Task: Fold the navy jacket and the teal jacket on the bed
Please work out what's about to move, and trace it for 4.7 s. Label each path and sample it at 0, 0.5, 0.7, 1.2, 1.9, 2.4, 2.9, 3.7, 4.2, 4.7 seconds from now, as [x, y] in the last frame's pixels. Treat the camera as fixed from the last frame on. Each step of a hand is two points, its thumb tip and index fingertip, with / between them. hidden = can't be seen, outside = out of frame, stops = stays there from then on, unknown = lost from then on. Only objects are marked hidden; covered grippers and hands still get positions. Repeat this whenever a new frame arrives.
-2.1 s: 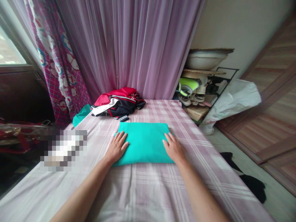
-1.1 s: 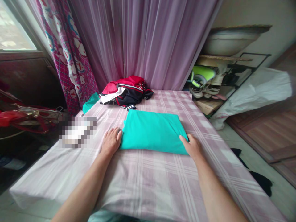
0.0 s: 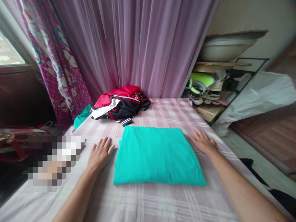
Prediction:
folded teal jacket: [156, 154] [156, 154] [156, 154] [156, 153] [153, 152] [151, 154] [147, 154] stops
left hand: [112, 147]/[110, 138] [112, 146]/[111, 139] [112, 146]/[111, 139] [122, 150]/[122, 146] [118, 147]/[117, 139] [126, 138]/[121, 128] [142, 135]/[138, 128] stops
right hand: [190, 135]/[191, 130] [192, 137]/[193, 133] [195, 143]/[195, 139] [186, 144]/[188, 153] [181, 144]/[184, 151] [173, 135]/[173, 127] [150, 131]/[148, 129] stops

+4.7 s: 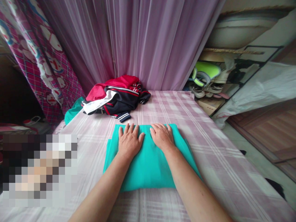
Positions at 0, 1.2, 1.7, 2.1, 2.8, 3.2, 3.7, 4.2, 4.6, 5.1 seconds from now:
right hand: [151, 128]/[150, 125] [150, 128]/[152, 115] [154, 126]/[152, 124] [154, 128]/[157, 133] [154, 125]/[155, 123] stops

